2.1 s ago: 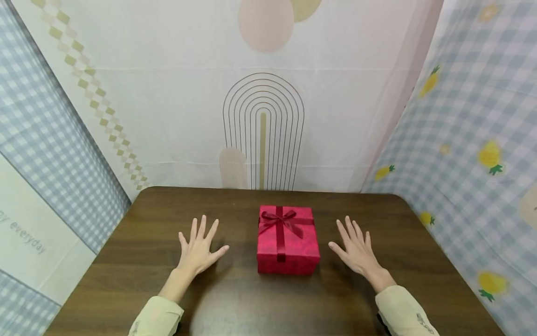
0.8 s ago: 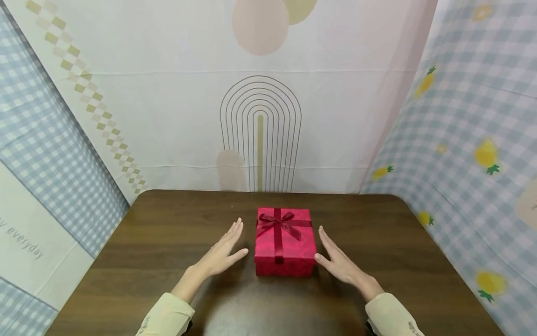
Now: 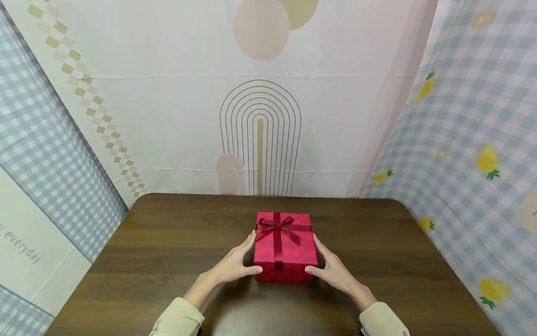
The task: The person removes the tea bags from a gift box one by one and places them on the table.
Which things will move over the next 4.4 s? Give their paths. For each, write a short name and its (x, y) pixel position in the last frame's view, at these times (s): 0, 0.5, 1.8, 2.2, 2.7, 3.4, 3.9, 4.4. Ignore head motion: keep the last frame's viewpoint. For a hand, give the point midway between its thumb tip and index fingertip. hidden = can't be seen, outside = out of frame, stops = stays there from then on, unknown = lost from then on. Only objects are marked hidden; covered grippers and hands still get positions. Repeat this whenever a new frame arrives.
red gift box lid with ribbon bow: (285, 240) (285, 239) (283, 229) (260, 228) (223, 229) (200, 238) (199, 248) (204, 256)
left hand: (261, 249) (262, 248) (258, 239) (234, 239) (198, 242) (176, 251) (177, 260) (181, 269)
right hand: (311, 249) (310, 249) (309, 240) (287, 239) (253, 240) (227, 248) (226, 257) (231, 264)

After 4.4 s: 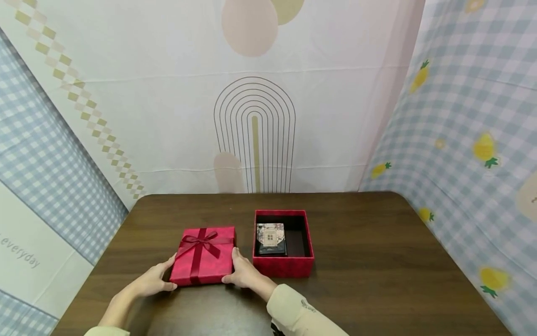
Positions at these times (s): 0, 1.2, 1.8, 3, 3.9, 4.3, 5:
tea bag with beige label: (270, 239) (270, 239) (270, 239) (269, 236) (267, 231) (271, 227) (280, 220)
left hand: (181, 269) (211, 245) (246, 240) (262, 241) (263, 241) unknown
right hand: (230, 262) (244, 231) (281, 222) (277, 232) (273, 229) (278, 225) (289, 221)

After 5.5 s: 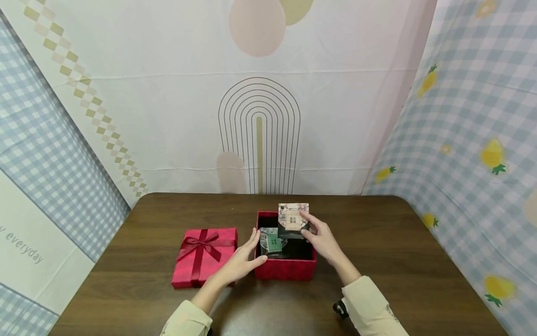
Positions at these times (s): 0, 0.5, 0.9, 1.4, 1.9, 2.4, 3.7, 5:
tea bag with beige label: (293, 220) (305, 222) (313, 221) (321, 222) (329, 224) (326, 234) (328, 240) (329, 241)
right hand: (302, 221) (315, 221) (322, 222) (331, 223) (338, 225) (335, 234) (335, 240) (300, 219)

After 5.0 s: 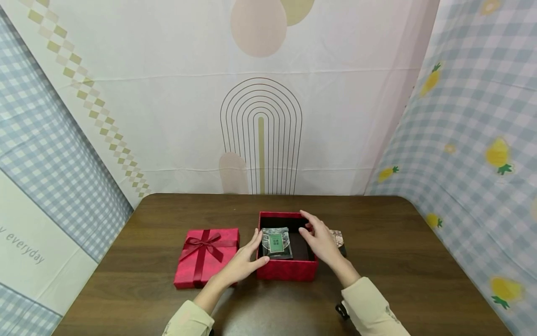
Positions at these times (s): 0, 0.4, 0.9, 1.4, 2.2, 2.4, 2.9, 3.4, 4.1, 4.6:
tea bag with green label: (277, 243) (277, 243) (277, 243) (275, 243) (274, 242) (272, 242) (271, 240) (273, 235) (279, 225) (289, 219)
right hand: (302, 220) (288, 225) (284, 230) (282, 240) (282, 240) (281, 240) (275, 242) (277, 238) (286, 228) (297, 222)

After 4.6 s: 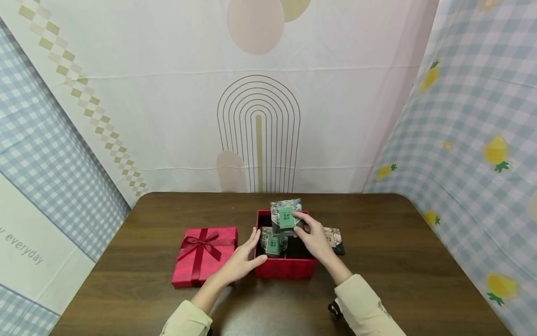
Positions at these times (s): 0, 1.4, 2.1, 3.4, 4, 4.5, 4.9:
tea bag with green label: (287, 217) (339, 222) (357, 231) (363, 239) stops
right hand: (295, 220) (348, 224) (365, 233) (373, 240) (374, 234) (361, 227) (346, 223)

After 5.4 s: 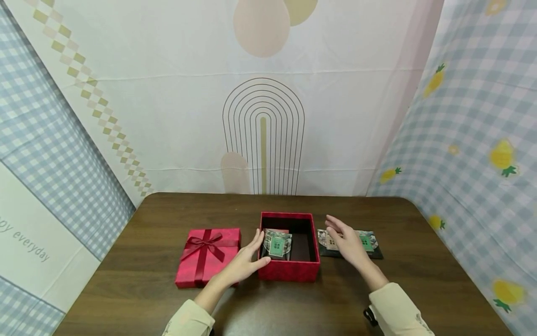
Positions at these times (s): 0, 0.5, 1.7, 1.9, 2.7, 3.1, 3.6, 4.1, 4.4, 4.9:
tea bag with green label: (277, 245) (277, 245) (277, 245) (277, 246) (274, 245) (271, 240) (272, 239) (276, 227) (278, 224) (281, 219)
right hand: (328, 221) (305, 220) (284, 238) (284, 241) (282, 243) (275, 245) (274, 246) (279, 234) (282, 230) (286, 225)

